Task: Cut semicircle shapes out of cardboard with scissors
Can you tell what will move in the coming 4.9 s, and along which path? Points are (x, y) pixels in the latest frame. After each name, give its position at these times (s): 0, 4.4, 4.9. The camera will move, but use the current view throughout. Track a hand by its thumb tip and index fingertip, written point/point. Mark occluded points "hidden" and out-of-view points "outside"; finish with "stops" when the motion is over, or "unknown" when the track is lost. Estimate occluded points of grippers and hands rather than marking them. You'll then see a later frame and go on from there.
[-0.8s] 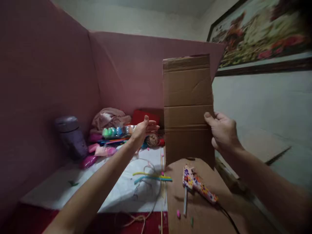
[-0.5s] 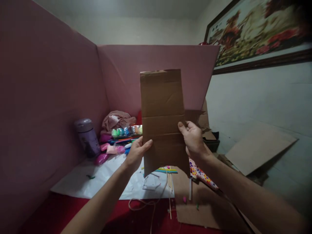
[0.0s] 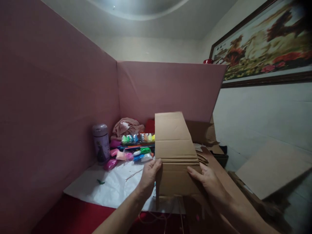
right hand: (188, 165)/(182, 157) (148, 128)/(147, 126) (153, 133)/(154, 131)

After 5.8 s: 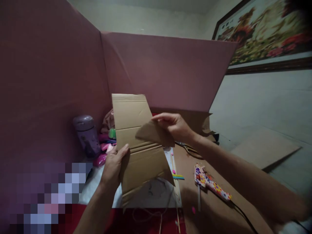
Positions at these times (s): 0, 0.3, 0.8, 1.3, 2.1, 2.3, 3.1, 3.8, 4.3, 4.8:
large creased cardboard sheet: (136, 140) (148, 140) (147, 141) (147, 136) (154, 147) (154, 145) (154, 142) (156, 142) (159, 148) (157, 147)
cardboard semicircle template: (155, 133) (152, 168) (147, 169) (152, 163) (156, 167) (156, 166) (156, 168) (159, 167) (161, 169) (159, 167)
left hand: (130, 146)/(129, 141) (136, 147)/(143, 144) (146, 161)/(150, 152) (143, 158)/(145, 148) (148, 159)/(150, 153) (147, 160)/(150, 154) (149, 161)/(150, 155) (150, 166)/(152, 149) (152, 168)/(155, 151) (151, 166)/(153, 153)
right hand: (159, 121)/(153, 120) (156, 155)/(150, 156) (155, 156)/(150, 156) (181, 142)/(178, 141) (172, 167)/(167, 159) (171, 171)/(167, 161) (173, 162)/(165, 161) (175, 167)/(168, 161) (176, 159)/(170, 164) (171, 162)/(170, 164)

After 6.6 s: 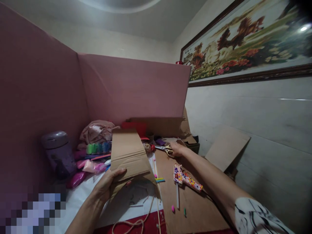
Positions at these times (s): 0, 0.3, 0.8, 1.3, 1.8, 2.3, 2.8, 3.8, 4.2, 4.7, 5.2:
large creased cardboard sheet: (129, 151) (129, 149) (126, 139) (125, 139) (124, 137) (124, 137) (127, 138) (136, 143) (138, 149) (138, 150) (128, 142)
cardboard semicircle template: (132, 169) (131, 167) (132, 165) (131, 165) (129, 165) (129, 165) (130, 171) (129, 182) (130, 185) (128, 186) (122, 178)
gold-handled scissors: (167, 150) (172, 145) (178, 178) (171, 181) (169, 180) (167, 182) (163, 183) (164, 184) (161, 181) (159, 183) (173, 179)
left hand: (127, 171)/(128, 167) (126, 169)/(127, 164) (123, 169)/(123, 157) (121, 169)/(122, 158) (120, 169)/(121, 156) (120, 170)/(120, 156) (120, 174)/(123, 156) (121, 182)/(129, 167) (121, 184)/(129, 168) (119, 185)/(129, 168) (112, 176)/(118, 159)
right hand: (168, 149)/(168, 146) (176, 149)/(173, 143) (175, 177)/(177, 185) (168, 193)/(165, 183) (166, 189)/(163, 184) (164, 192)/(168, 194) (158, 192)/(161, 191) (159, 195)/(166, 191) (156, 193)/(163, 180) (155, 196)/(161, 192) (175, 195)/(173, 186)

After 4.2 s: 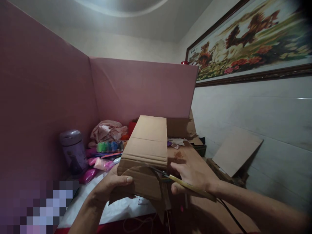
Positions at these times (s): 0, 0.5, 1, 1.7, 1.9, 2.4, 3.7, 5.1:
large creased cardboard sheet: (147, 148) (147, 149) (137, 140) (145, 142) (147, 141) (145, 143) (138, 142) (145, 144)
cardboard semicircle template: (140, 182) (139, 183) (132, 175) (143, 173) (143, 176) (139, 159) (121, 165) (127, 168)
gold-handled scissors: (174, 179) (171, 181) (184, 178) (164, 166) (159, 164) (160, 156) (165, 176) (159, 173)
left hand: (132, 181)/(138, 166) (130, 181)/(139, 166) (123, 172)/(128, 157) (138, 173)/(140, 160) (139, 174)/(142, 163) (120, 154)/(130, 153) (122, 158)/(123, 154) (131, 162)/(130, 158)
right hand: (167, 191)/(173, 179) (165, 194)/(171, 191) (185, 194)/(182, 185) (166, 172)/(164, 168) (162, 172)/(160, 166) (149, 162)/(155, 154) (158, 170)/(162, 189) (149, 175)/(155, 176)

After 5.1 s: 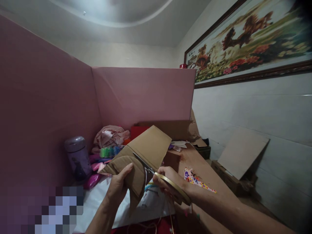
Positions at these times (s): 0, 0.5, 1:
large creased cardboard sheet: (146, 148) (146, 152) (148, 154)
right hand: (151, 179)/(157, 180) (149, 183)/(159, 187) unknown

